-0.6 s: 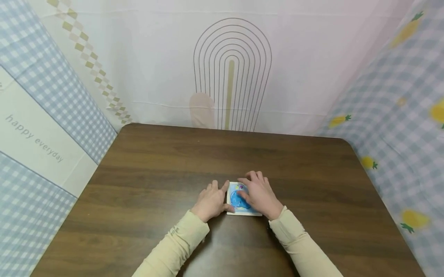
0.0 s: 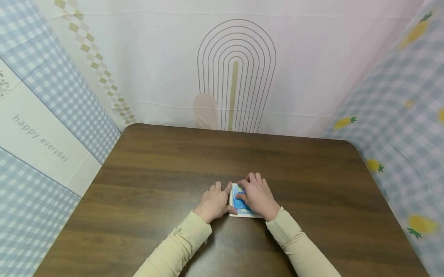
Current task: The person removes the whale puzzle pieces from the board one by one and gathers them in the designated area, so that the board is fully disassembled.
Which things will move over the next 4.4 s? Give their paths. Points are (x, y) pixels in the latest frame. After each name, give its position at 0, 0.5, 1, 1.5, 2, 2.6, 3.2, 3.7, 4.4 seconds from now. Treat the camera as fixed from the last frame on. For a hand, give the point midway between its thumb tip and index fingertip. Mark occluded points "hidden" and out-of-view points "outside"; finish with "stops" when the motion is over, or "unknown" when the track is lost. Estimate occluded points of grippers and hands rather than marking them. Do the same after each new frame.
pale blue corner puzzle piece: (237, 190) (237, 190) (237, 190) (237, 190) (237, 190) (237, 190) (235, 190) (236, 190) (245, 186)
right hand: (238, 191) (238, 192) (238, 192) (238, 192) (238, 191) (238, 192) (238, 192) (237, 190) (248, 184)

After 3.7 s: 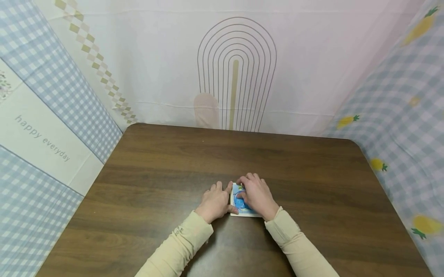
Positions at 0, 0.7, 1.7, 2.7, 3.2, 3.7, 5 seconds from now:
pale blue corner puzzle piece: (238, 189) (247, 185) (282, 190) (282, 191) (281, 191) (282, 192) hidden
right hand: (239, 190) (250, 183) (285, 188) (285, 189) (284, 189) (285, 184) (266, 189)

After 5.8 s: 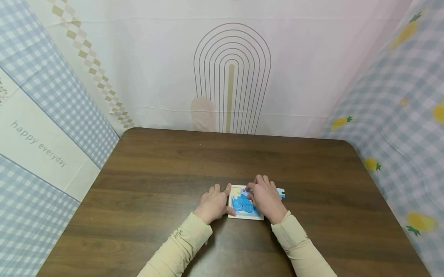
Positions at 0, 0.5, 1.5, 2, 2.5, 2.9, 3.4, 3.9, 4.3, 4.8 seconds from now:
puzzle piece with purple spot: (243, 192) (246, 191) (246, 191) (245, 191) (245, 191) (245, 191) (245, 191) (246, 191) (249, 188) (279, 185)
right hand: (248, 194) (246, 195) (247, 192) (246, 192) (245, 192) (246, 192) (246, 192) (246, 192) (250, 188) (281, 184)

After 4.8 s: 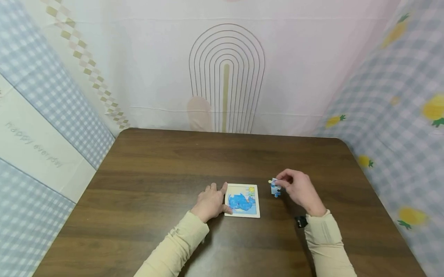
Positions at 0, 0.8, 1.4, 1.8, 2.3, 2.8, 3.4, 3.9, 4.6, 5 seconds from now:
puzzle piece with purple spot: (275, 182) (291, 191) stops
right hand: (277, 181) (291, 188) (291, 188) (290, 188) (290, 189) (291, 184) (259, 187) (251, 192) stops

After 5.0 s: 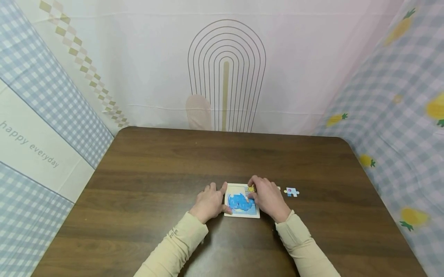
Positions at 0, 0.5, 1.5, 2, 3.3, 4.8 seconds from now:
puzzle piece with yellow sun: (251, 189) (259, 182) (309, 191) stops
right hand: (250, 191) (260, 183) (312, 191) (311, 189) (308, 190) (307, 188)

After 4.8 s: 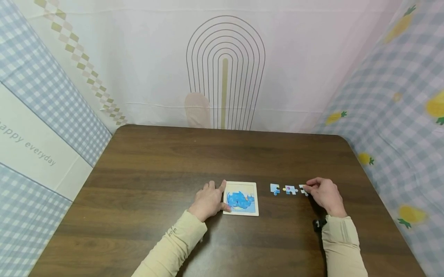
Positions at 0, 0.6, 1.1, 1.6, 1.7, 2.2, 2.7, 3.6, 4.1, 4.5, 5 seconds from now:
right hand: (306, 186) (307, 186) (280, 182) (245, 188) (240, 188) (236, 192) (234, 195) stops

